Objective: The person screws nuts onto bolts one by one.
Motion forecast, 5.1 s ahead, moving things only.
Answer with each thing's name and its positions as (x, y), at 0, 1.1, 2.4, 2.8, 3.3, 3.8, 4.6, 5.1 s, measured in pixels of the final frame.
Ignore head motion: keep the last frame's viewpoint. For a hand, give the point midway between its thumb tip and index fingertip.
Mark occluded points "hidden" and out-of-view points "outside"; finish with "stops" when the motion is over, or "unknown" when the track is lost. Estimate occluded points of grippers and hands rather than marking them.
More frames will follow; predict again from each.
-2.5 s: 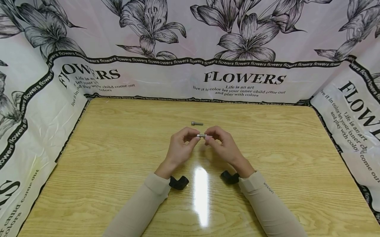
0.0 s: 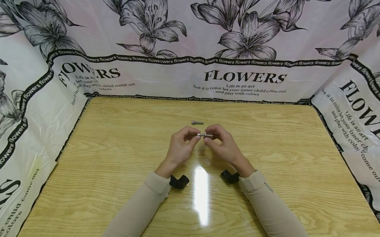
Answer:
silver hex nut: (205, 135) (205, 135) (199, 129) stops
left hand: (203, 135) (203, 135) (198, 129) stops
right hand: (208, 136) (208, 137) (202, 131) stops

